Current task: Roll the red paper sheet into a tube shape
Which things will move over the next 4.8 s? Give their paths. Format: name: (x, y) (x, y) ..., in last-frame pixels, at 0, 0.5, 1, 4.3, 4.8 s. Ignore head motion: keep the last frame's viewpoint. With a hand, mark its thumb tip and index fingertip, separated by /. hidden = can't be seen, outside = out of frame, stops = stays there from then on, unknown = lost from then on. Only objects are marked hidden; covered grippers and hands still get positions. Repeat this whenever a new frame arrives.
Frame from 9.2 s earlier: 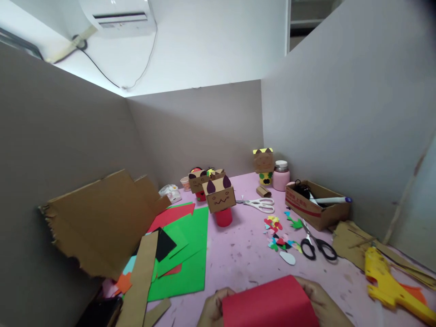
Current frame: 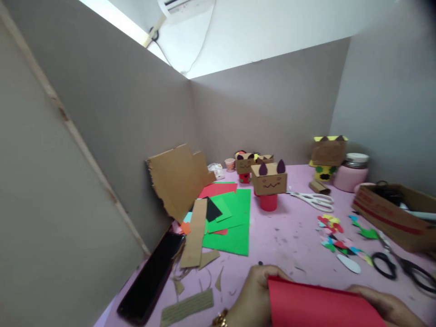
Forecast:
red paper sheet: (320, 308) (313, 296) (311, 288) (343, 302) (316, 297)
left hand: (296, 303)/(298, 294) (284, 288)/(288, 283) unknown

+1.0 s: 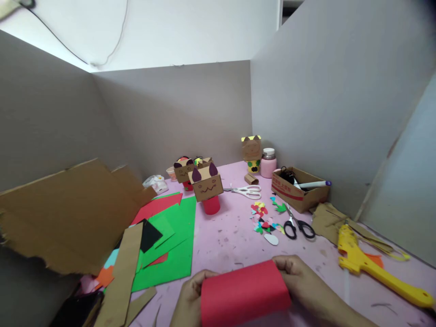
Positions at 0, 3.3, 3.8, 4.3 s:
red paper sheet: (245, 292) (268, 291) (248, 301) (243, 280)
right hand: (261, 277)/(263, 286) (248, 265)/(244, 263) unknown

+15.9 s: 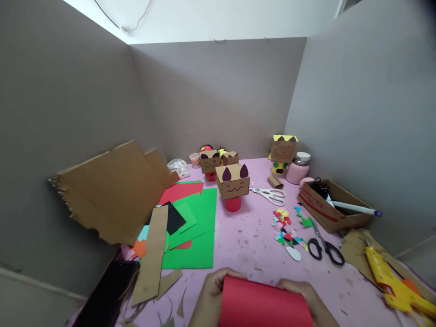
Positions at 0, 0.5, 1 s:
red paper sheet: (264, 305) (267, 300) (268, 295)
right hand: (280, 306)/(279, 312) (299, 321)/(281, 288) (279, 290)/(277, 288)

